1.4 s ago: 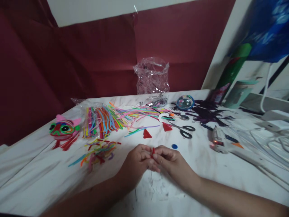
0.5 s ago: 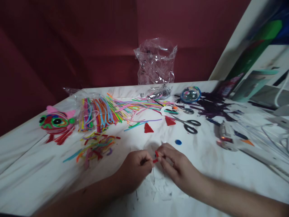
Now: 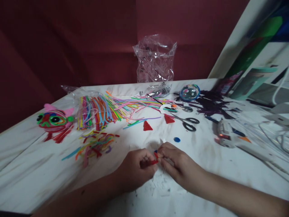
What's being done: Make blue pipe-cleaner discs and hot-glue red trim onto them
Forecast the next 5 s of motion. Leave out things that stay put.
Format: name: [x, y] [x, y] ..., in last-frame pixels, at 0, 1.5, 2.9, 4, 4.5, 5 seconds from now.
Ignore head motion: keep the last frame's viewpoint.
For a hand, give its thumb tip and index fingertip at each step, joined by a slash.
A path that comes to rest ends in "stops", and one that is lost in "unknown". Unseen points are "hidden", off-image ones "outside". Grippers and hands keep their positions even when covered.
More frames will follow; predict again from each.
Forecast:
short red pipe-cleaner piece: [156, 159] [159, 154] stops
left hand: [154, 167]/[153, 169] [155, 170]/[157, 173] [153, 169]/[158, 169] [153, 169]/[158, 169] [153, 168]/[157, 168] [155, 171]/[158, 171]
right hand: [160, 157]/[162, 167] [165, 154]/[159, 155] [164, 153]/[158, 153] [163, 155]/[157, 154] [164, 151]/[159, 153] [161, 154]/[155, 154]

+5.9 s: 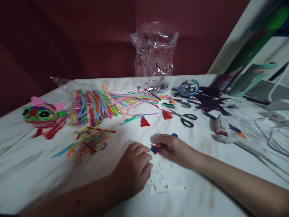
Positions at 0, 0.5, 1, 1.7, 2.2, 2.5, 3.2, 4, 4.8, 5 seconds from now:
short red pipe-cleaner piece: [157, 149] [157, 151] [158, 162] [158, 167] [156, 165] [159, 160] [154, 156] [152, 155] [151, 158] [158, 146]
left hand: [150, 164]/[153, 164] [150, 165]/[152, 166] [156, 166]/[154, 168] [154, 166]/[155, 167] [155, 174]/[152, 170] [158, 174]/[153, 169] [152, 166]/[151, 169] [150, 155]/[149, 162] [151, 149]/[148, 162] [147, 151]/[145, 162]
right hand: [162, 148]/[155, 150] [160, 149]/[158, 152] [157, 163]/[155, 168] [160, 167]/[156, 168] [157, 170]/[153, 172] [159, 166]/[157, 171] [154, 159]/[157, 166] [154, 154]/[157, 162] [155, 155]/[155, 164] [161, 147]/[161, 153]

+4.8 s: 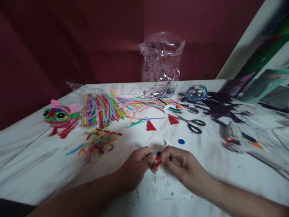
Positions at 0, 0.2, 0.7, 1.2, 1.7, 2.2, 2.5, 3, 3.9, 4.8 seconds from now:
short red pipe-cleaner piece: [158, 161] [164, 150] [163, 155] stops
left hand: [158, 152]/[155, 165] [153, 154]/[151, 165] [155, 169]/[156, 172] [155, 169]/[159, 167] [160, 176]/[163, 175] [161, 177]/[162, 178] [161, 178]/[162, 178] [161, 177]/[162, 175] [160, 176]/[160, 176] [165, 186]/[161, 189]
right hand: [162, 158]/[162, 168] [167, 151]/[168, 157] [167, 157]/[164, 157] [165, 156]/[161, 156] [167, 155]/[160, 156] [167, 156]/[160, 157] [167, 156]/[161, 158] [168, 155]/[161, 157] [168, 156]/[161, 157] [169, 154]/[163, 156]

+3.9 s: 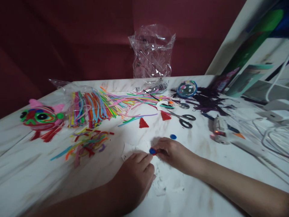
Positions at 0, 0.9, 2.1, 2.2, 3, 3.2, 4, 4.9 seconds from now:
short red pipe-cleaner piece: [155, 153] [155, 153] [155, 157] [156, 157] [151, 159] [151, 160] [151, 161] [154, 159]
left hand: [152, 174]/[153, 174] [157, 184]/[153, 187] [160, 189]/[151, 186] [160, 188]/[151, 186] [149, 169]/[149, 171] [148, 168]/[149, 171] [150, 171]/[145, 180] [150, 170]/[147, 181]
right hand: [160, 153]/[153, 154] [161, 150]/[155, 153] [159, 158]/[158, 160] [157, 159]/[159, 164] unknown

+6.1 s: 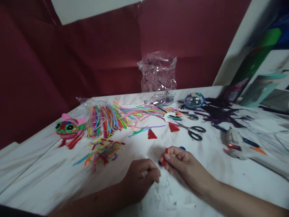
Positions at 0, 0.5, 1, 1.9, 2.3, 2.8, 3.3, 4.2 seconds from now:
short red pipe-cleaner piece: [165, 157] [166, 159] [164, 162] stops
purple pipe-cleaner piece: [115, 157] [115, 157] [115, 157] [115, 157] [115, 157] [115, 157] [113, 141] [127, 146]
left hand: [158, 170]/[156, 181] [96, 143]/[96, 148] [108, 149]/[112, 149] [94, 143]/[96, 145] [87, 150]/[89, 154] [95, 152]/[97, 153] [95, 148]/[95, 151] [124, 148]/[125, 151]
right hand: [164, 153]/[166, 161] [164, 156]/[166, 162] [162, 159]/[165, 164] [163, 160]/[165, 162] [163, 161]/[166, 168] [164, 162]/[164, 165] [163, 162]/[164, 164] [163, 159]/[165, 164]

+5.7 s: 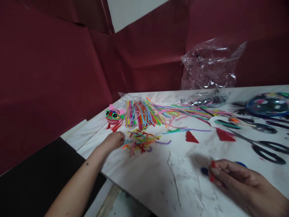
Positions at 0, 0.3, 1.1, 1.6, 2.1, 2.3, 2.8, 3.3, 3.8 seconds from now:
light blue pipe-cleaner piece: hidden [147, 135] [211, 168] [208, 170] [161, 134] hidden hidden hidden hidden
left hand: [122, 142]/[122, 144] [146, 140]/[146, 141] [212, 170]/[204, 164] [214, 172]/[202, 164] [159, 140]/[160, 137] [145, 134]/[146, 133] [140, 149]/[142, 151] [140, 135]/[138, 135] [135, 134]/[134, 135]
right hand: [213, 171]/[211, 172] [213, 168]/[212, 171] [212, 166]/[214, 170] [214, 167]/[215, 173] [214, 170]/[215, 177] [215, 170]/[217, 179] [215, 167]/[215, 176] stops

